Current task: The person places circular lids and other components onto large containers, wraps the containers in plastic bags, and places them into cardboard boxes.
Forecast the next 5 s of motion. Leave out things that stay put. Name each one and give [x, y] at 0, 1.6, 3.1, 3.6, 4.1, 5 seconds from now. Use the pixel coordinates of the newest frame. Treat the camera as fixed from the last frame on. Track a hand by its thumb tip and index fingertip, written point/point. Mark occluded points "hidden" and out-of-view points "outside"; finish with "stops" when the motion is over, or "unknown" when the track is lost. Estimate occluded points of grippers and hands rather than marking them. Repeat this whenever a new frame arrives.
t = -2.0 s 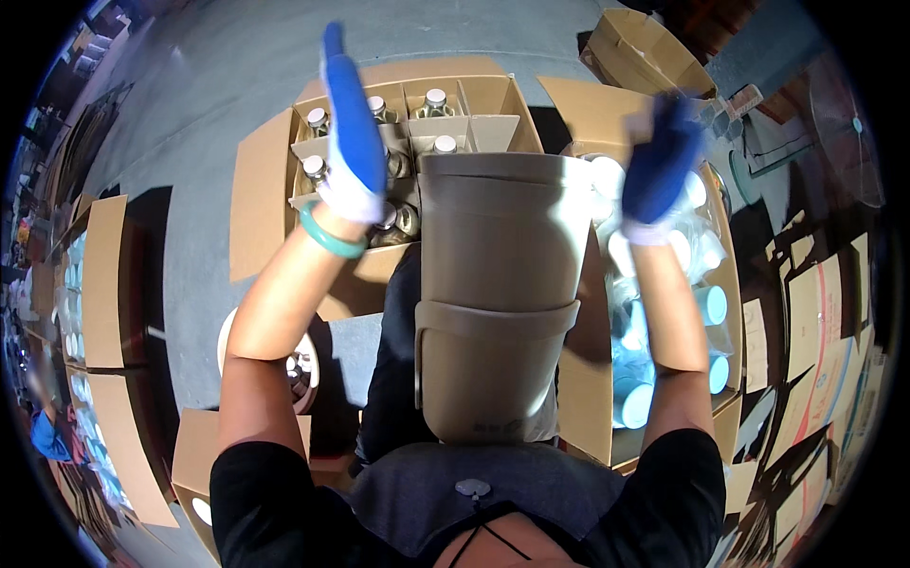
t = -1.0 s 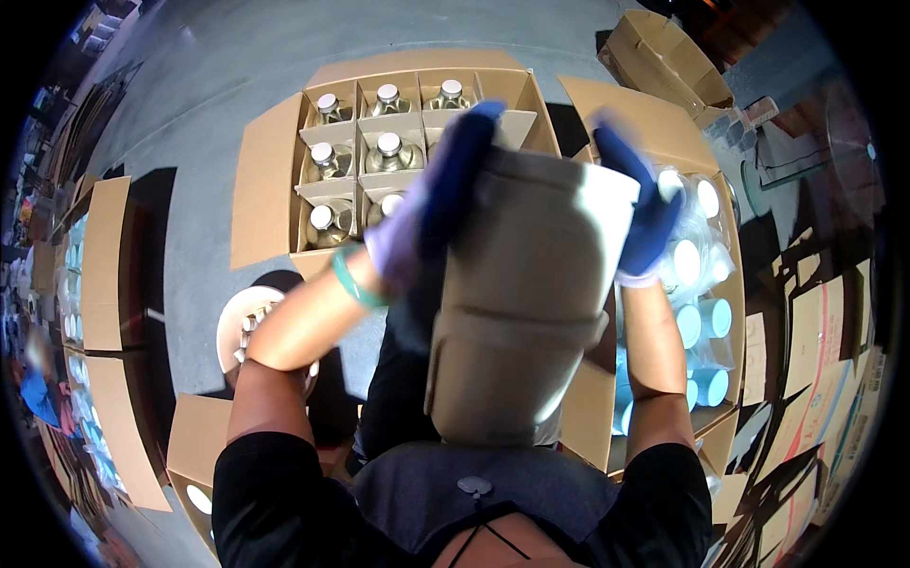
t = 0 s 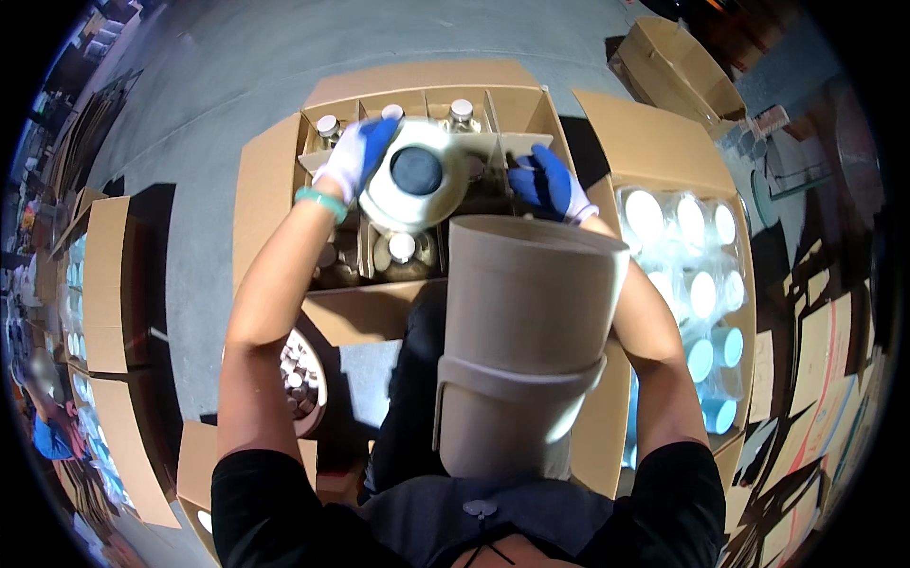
white thermos shell: [520, 355] [561, 373] [537, 427] [537, 427] [537, 427] [547, 397]
white round base lid with black center: [415, 173] [383, 234] [314, 330] [539, 397] [630, 346] [606, 259]
silver glass thermos liner: [461, 119] [648, 181] hidden hidden hidden hidden
left hand: [394, 131]/[398, 129] [513, 158]/[558, 159] [318, 352]/[244, 194] [442, 422]/[343, 277] [566, 356]/[551, 139] [494, 173]/[547, 172]
right hand: [529, 149]/[509, 161] [725, 135]/[691, 66] [376, 449]/[74, 269] [613, 538]/[557, 180] [582, 458]/[822, 143] [645, 292]/[615, 233]

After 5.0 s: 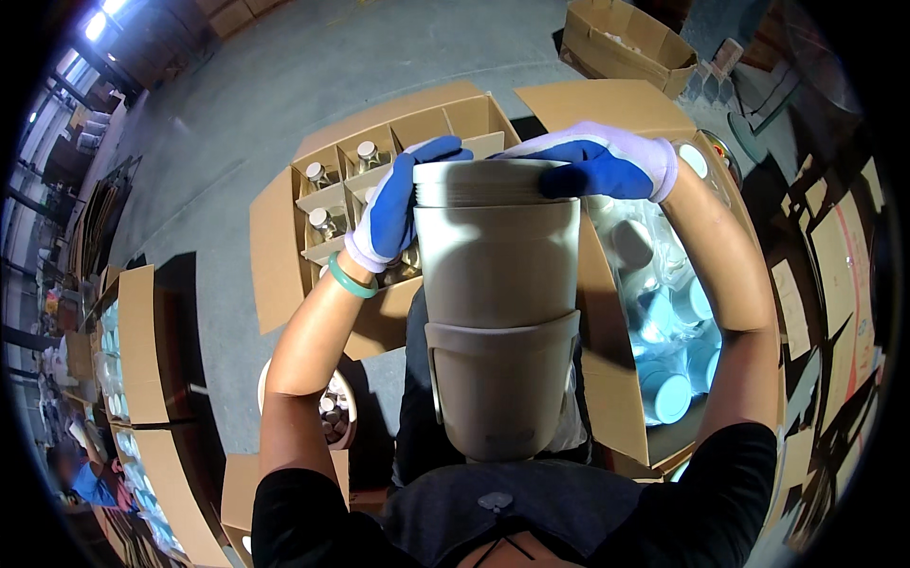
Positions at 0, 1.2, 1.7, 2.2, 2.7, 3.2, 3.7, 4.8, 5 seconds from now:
white thermos shell: [502, 321] [490, 324] [485, 323] [489, 315] [481, 320] [493, 327] [534, 370] [514, 384] [523, 347]
white round base lid with black center: [495, 179] [486, 196] [493, 191] [497, 190] [484, 190] [493, 196] [585, 268] [536, 314] [508, 295]
left hand: [401, 149]/[453, 142] [385, 158]/[432, 157] [401, 175]/[438, 162] [362, 156]/[416, 134] [346, 151]/[436, 133] [388, 159]/[427, 201] [507, 274]/[520, 261] [408, 261]/[405, 313] [518, 175]/[501, 213]
right hand: [538, 193]/[501, 160] [580, 163]/[507, 146] [574, 191]/[539, 150] [597, 144]/[531, 139] [571, 155]/[508, 142] [520, 202]/[483, 185] [570, 258]/[560, 233] [556, 285]/[519, 249] [577, 253]/[565, 213]

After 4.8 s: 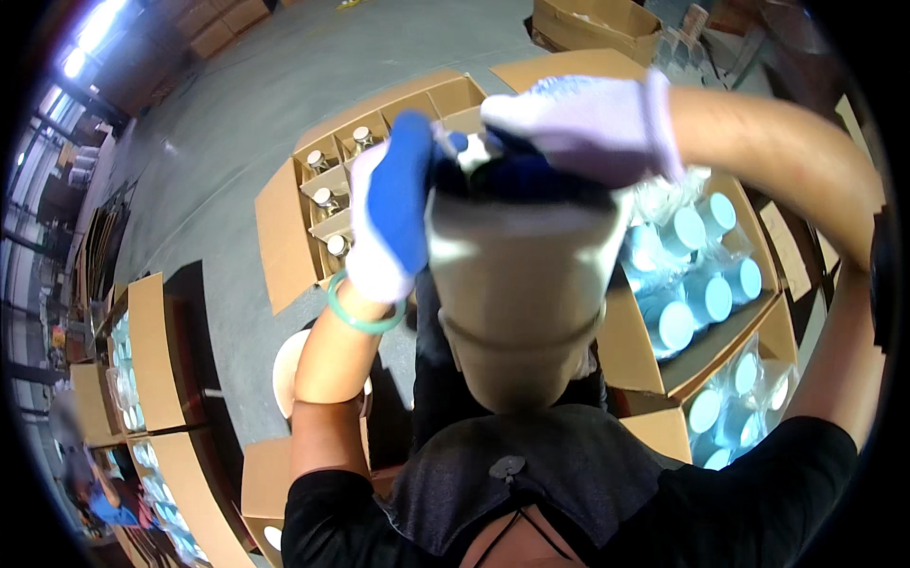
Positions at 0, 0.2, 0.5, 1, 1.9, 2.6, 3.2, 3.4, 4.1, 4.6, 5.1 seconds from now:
white thermos shell: [520, 291] [526, 268] [479, 272] [464, 264] [507, 245] [482, 242] [483, 255] [467, 255] [406, 306] [523, 213] [574, 229]
white round base lid with black center: [523, 185] [501, 177] [471, 167] [427, 155] [495, 140] hidden hidden hidden hidden hidden hidden
clear plastic bag: [578, 347] [578, 347] [578, 347] [520, 113] [476, 94] [479, 165] [485, 215] [475, 207] [520, 241] [545, 259] [588, 283]
left hand: [423, 119]/[422, 171] [496, 92]/[490, 131] [341, 127]/[368, 147] [335, 136]/[356, 163] [398, 79]/[397, 76] [460, 373]/[464, 346] [463, 375]/[466, 355] [473, 382]/[457, 351] [325, 357]/[277, 299] [576, 147]/[597, 105] [757, 221]/[769, 109]
right hand: [535, 162]/[505, 145] [555, 157]/[541, 130] [603, 267]/[583, 211] [552, 54]/[548, 59] [554, 94]/[553, 90] [553, 321]/[539, 274] [544, 260]/[543, 231] [541, 265]/[537, 255] [480, 215]/[464, 191] [646, 267]/[631, 226] [643, 265]/[634, 249]

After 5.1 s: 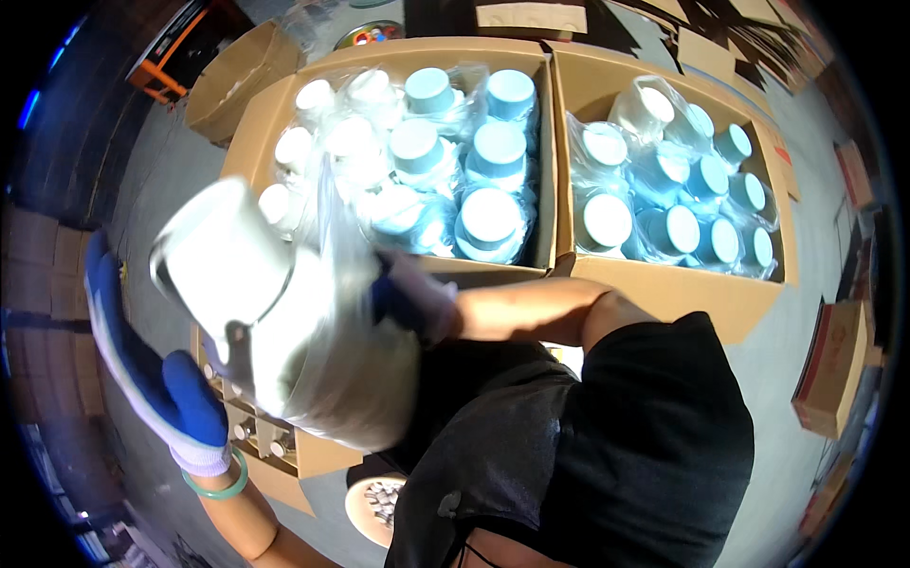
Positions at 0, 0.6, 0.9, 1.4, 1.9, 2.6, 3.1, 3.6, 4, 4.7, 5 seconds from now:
white thermos shell: [299, 319] [625, 51] [611, 84] [593, 102] [593, 102] [593, 102] hidden hidden hidden hidden hidden
clear plastic bag: [348, 334] [636, 71] [618, 103] [597, 129] hidden hidden hidden hidden hidden hidden hidden
light blue thermos shell: [658, 170] [658, 170] [658, 170] [674, 174] [613, 120] [200, 374] [168, 387] [214, 345] [272, 401] [257, 433] [252, 442]
clear plastic bag: [654, 192] [667, 194] [668, 194] [670, 194] [609, 151] [257, 398] [295, 345] [198, 359] [178, 364] hidden hidden
light blue round base lid with black center: hidden hidden hidden hidden hidden hidden hidden hidden [210, 334] [204, 352] [199, 349]
left hand: [167, 343]/[103, 252] [197, 352]/[174, 324] [211, 368]/[191, 344] [249, 358]/[230, 336] [256, 356]/[233, 330] [243, 412]/[162, 412] [312, 356]/[242, 361] [200, 356]/[209, 314] [177, 358]/[179, 334] [197, 384]/[180, 379] [206, 369]/[191, 350]
right hand: [342, 286]/[337, 274] [657, 62]/[662, 53] [625, 105]/[631, 97] [628, 203]/[626, 201] [635, 179]/[643, 173] [306, 358]/[260, 321] [161, 342]/[91, 345] [295, 316]/[255, 264] [263, 323]/[233, 322] [366, 321]/[365, 319] [400, 344]/[400, 344]

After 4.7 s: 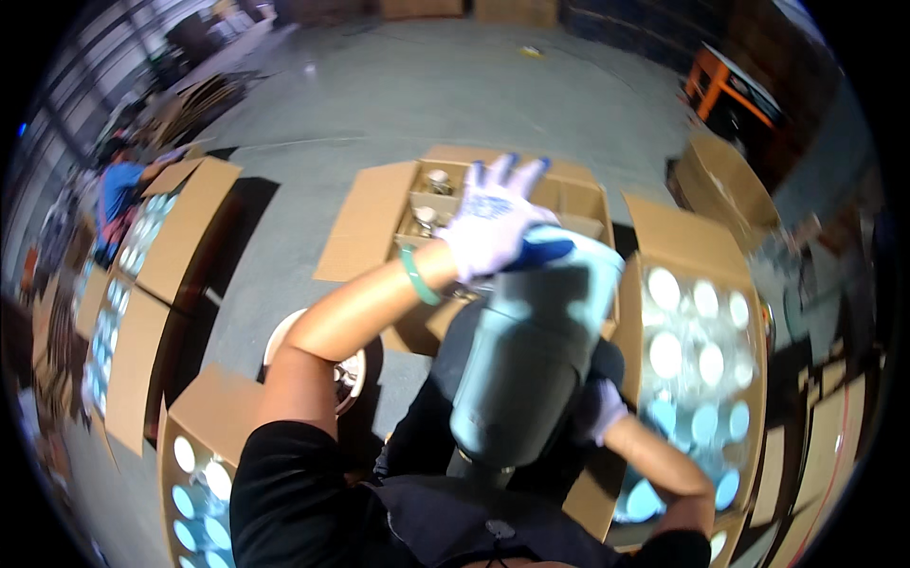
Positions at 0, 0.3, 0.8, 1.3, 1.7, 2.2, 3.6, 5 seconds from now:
light blue thermos shell: [529, 348] [536, 354] [523, 331] [553, 310] [552, 308] [550, 317] [561, 342] [547, 365]
light blue round base lid with black center: [576, 244] [594, 253] [583, 246] [578, 242] [573, 249] [571, 212] [438, 230] [433, 196]
silver glass thermos liner: [532, 242] [532, 242] [532, 242] [532, 242] [532, 242] hidden [612, 200] hidden
left hand: [550, 237]/[551, 209] [571, 258]/[584, 233] [573, 230]/[589, 202] [563, 286]/[582, 212] [568, 237]/[575, 208] [560, 196]/[570, 169] [572, 211]/[587, 200] [442, 187]/[444, 134]
right hand: [574, 403]/[571, 397] [562, 445]/[556, 439] [657, 263]/[658, 228] [641, 244]/[603, 233] [642, 243]/[609, 223] [613, 219]/[591, 202] [677, 128]/[670, 106] [512, 192]/[493, 131]

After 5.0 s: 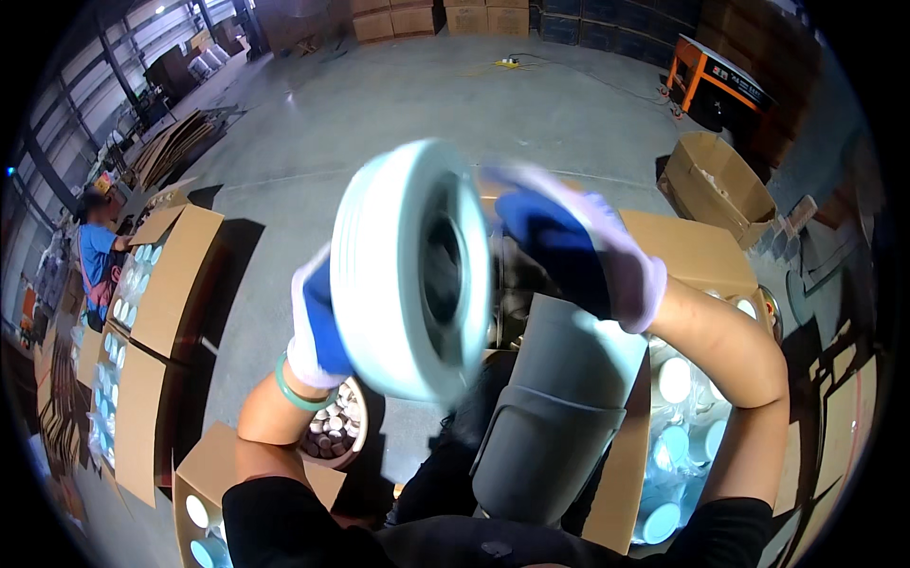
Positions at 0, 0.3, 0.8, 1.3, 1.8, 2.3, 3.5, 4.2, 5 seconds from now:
light blue thermos shell: [555, 405] [555, 405] [555, 405] [555, 405] [555, 405] [612, 379] [626, 383] [622, 384] [626, 395]
light blue round base lid with black center: [415, 270] [512, 292] [509, 251] [620, 214] [609, 262] [598, 296] [592, 305] [580, 307] [601, 311]
left hand: [420, 280]/[418, 205] [461, 345]/[463, 256] [501, 277]/[512, 212] [605, 257]/[632, 189] [557, 222]/[580, 214] [555, 264]/[576, 270] [555, 259]/[570, 268] [535, 253]/[578, 279] [576, 287]/[589, 308]
right hand: [505, 281]/[476, 199] [529, 343]/[473, 226] [547, 288]/[563, 156] [647, 230]/[641, 130] [654, 278]/[635, 243] [645, 306]/[628, 277] [686, 306]/[635, 281] [663, 292]/[622, 280] [644, 324]/[618, 307]

